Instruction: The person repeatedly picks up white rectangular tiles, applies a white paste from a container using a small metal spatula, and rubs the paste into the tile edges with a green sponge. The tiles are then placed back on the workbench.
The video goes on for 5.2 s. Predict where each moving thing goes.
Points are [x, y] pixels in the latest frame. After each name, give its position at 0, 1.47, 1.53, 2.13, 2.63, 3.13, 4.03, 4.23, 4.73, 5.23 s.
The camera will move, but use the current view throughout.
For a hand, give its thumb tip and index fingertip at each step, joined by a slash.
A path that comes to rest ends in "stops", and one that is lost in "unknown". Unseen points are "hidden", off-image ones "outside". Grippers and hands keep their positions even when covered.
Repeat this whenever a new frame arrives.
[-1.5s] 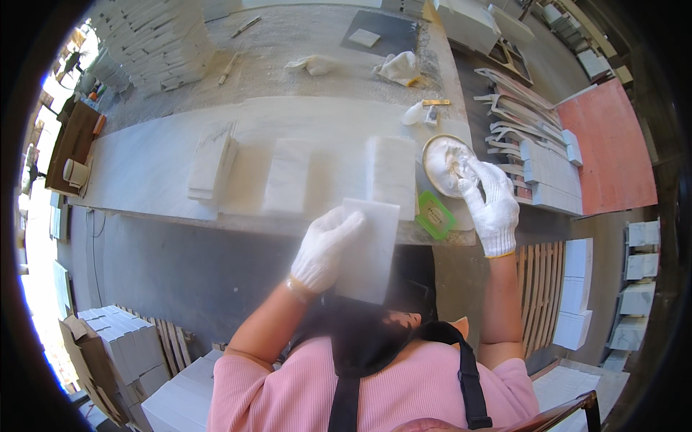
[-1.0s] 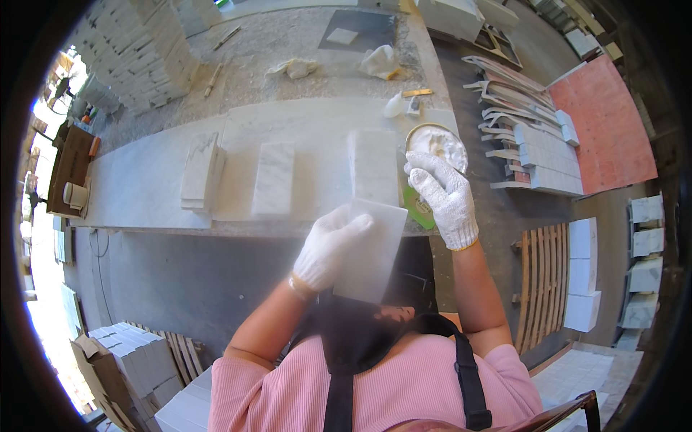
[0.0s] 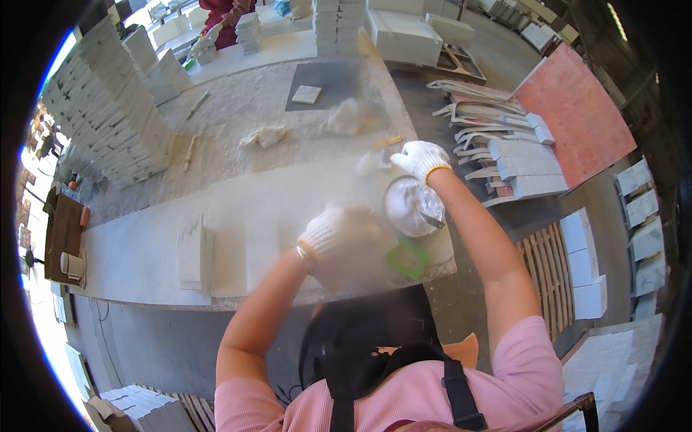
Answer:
white marble tile: [355, 253] [358, 247] [358, 248] [355, 249] [357, 248] [354, 256] [351, 252] [352, 260] [313, 250] [324, 246]
small white rubbing tool: [389, 158] [397, 230] [393, 232] [387, 245] [395, 252] [389, 148] [398, 164] stops
left hand: [376, 236]/[373, 221] [362, 277]/[353, 233] [362, 277]/[353, 233] [361, 276]/[354, 234] [361, 277]/[354, 234] [294, 260]/[282, 237] [294, 253]/[321, 252] [313, 271]/[326, 261] [293, 276]/[299, 259] [316, 281]/[319, 266]
right hand: [393, 161]/[404, 158] [413, 245]/[405, 237] [411, 244]/[402, 236] [409, 250]/[390, 243] [415, 251]/[395, 247] [398, 154]/[399, 148] [391, 242]/[390, 223] [391, 236]/[386, 218] [373, 243]/[369, 220] [348, 280]/[351, 235]

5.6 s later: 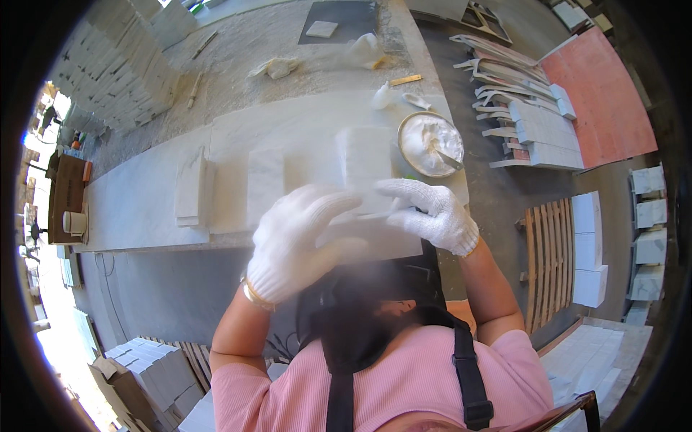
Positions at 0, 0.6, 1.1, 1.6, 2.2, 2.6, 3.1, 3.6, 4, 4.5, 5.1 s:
white marble tile: [368, 211] [431, 229] [441, 217] [444, 200] [444, 196] [444, 196] [445, 196] [444, 198] [445, 199] [447, 198] [446, 203]
small metal spatula blade: [449, 161] [455, 155] [446, 157] [454, 148] [457, 152] [458, 157] [459, 158] [454, 161] [463, 164] [451, 146] [459, 145]
small white glue bottle: [382, 96] [382, 96] [382, 96] [382, 96] [382, 96] [382, 96] [382, 96] [382, 96] [382, 96] [382, 96] [406, 87]
left hand: [355, 238]/[346, 208] [422, 221]/[419, 217] [437, 209]/[433, 206] [438, 192]/[434, 189] [436, 191]/[433, 186] [437, 189]/[435, 186] [437, 189]/[434, 187] [437, 190]/[432, 189] [437, 190]/[432, 189] [442, 186]/[439, 190] [437, 195]/[437, 194]
right hand: [394, 221]/[379, 190] [457, 165]/[466, 153] [445, 164]/[442, 157] [468, 151]/[461, 146] [477, 156]/[469, 149] [477, 161]/[470, 154] [478, 165]/[475, 154] [477, 165]/[469, 157] [485, 166]/[478, 157] [447, 132]/[447, 119] [406, 97]/[404, 92]

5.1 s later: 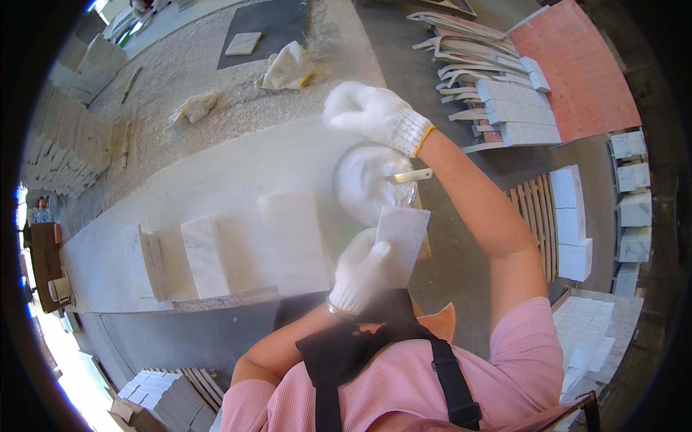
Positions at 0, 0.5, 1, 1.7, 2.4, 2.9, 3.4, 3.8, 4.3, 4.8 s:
small white glue bottle: [335, 117] [444, 205] [433, 212] [432, 210] [431, 208] [348, 139] [319, 143] stops
left hand: [385, 243]/[389, 234] [382, 241]/[385, 231] [386, 241]/[390, 230] [386, 242]/[389, 230] [385, 242]/[388, 230] [386, 241]/[389, 231] [387, 244]/[393, 234] [389, 233]/[411, 232] [392, 247]/[395, 233] [387, 242]/[390, 229]
right hand: [338, 129]/[336, 118] [436, 219]/[434, 190] [425, 225]/[423, 202] [425, 222]/[420, 204] [427, 218]/[422, 198] [352, 145]/[347, 124] [339, 135]/[327, 118] [417, 167]/[417, 159] [422, 177]/[416, 166] [424, 182]/[417, 172]

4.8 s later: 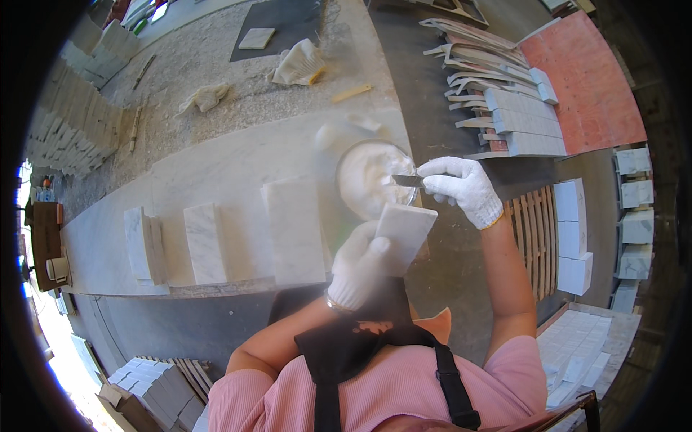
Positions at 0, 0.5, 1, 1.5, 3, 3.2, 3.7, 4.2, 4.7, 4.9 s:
small metal spatula blade: [410, 180] [412, 196] [413, 194] [409, 190] [406, 160] stops
small white glue bottle: [325, 136] [325, 136] [325, 136] [325, 136] [361, 116] [425, 167] [430, 198] stops
right hand: [425, 182]/[420, 172] [434, 200]/[427, 187] [435, 201]/[430, 187] [436, 195]/[431, 183] [365, 133]/[354, 117] [427, 187]/[421, 158] [433, 211]/[426, 192] [431, 209]/[420, 193] stops

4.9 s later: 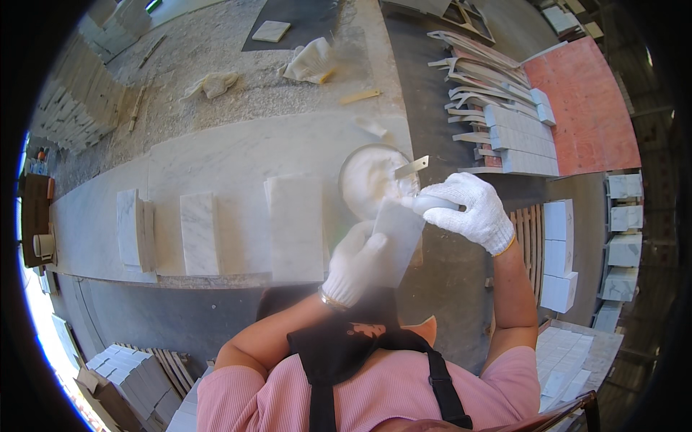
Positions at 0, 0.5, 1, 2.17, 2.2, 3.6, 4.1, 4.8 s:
white marble tile: [393, 243] [395, 243] [397, 244] [364, 266] [350, 263] [312, 246] stops
small metal spatula blade: [412, 167] [412, 167] hidden [403, 167] [402, 167] [345, 239] [336, 247] [320, 258]
small white glue bottle: [431, 204] [432, 185] [341, 129] stops
left hand: [383, 235]/[383, 228] [382, 235]/[383, 229] [384, 237]/[386, 228] [365, 253]/[364, 232] [352, 252]/[352, 232] [315, 226]/[322, 197] [314, 223]/[320, 197] [311, 221]/[320, 198]
right hand: [431, 216]/[422, 197] [430, 195]/[424, 174] [348, 137]/[341, 123] [413, 173]/[411, 161] [415, 174]/[413, 160] [370, 256]/[366, 236] [358, 263]/[351, 243] [353, 264]/[345, 251]

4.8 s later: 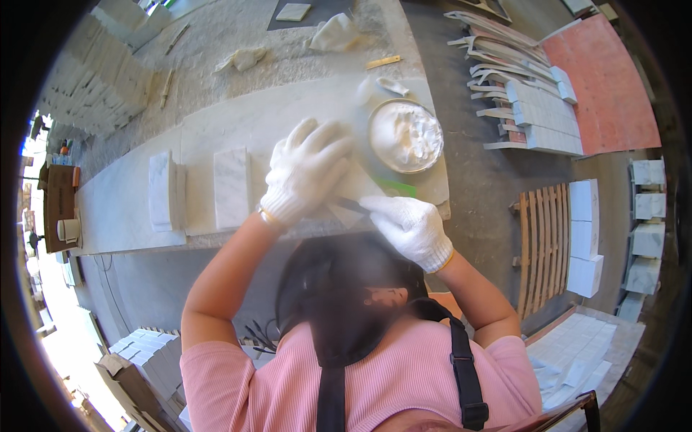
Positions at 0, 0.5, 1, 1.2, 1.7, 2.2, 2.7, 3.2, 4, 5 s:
white marble tile: [344, 189] [344, 197] [349, 211] [348, 212] [346, 212] [347, 210] [347, 203] [342, 183] [324, 160] [338, 163]
small metal spatula blade: [350, 204] [381, 197] [359, 186] [364, 184] [359, 215] [362, 214] [378, 220] [425, 191] [300, 157] [334, 145]
left hand: [341, 167]/[349, 145] [345, 178]/[353, 160] [342, 189]/[356, 171] [340, 186]/[354, 169] [341, 184]/[354, 168] [341, 185]/[354, 169] [335, 223]/[351, 186] [349, 213]/[355, 186] [332, 165]/[330, 142] [332, 164]/[328, 138]
right hand: [382, 210]/[374, 196] [403, 209]/[394, 190] [378, 200]/[370, 183] [381, 202]/[372, 186] [374, 225]/[359, 212] [380, 224]/[363, 210] [395, 218]/[383, 201] [426, 200]/[418, 195] [342, 146]/[316, 135] [376, 156]/[357, 133]

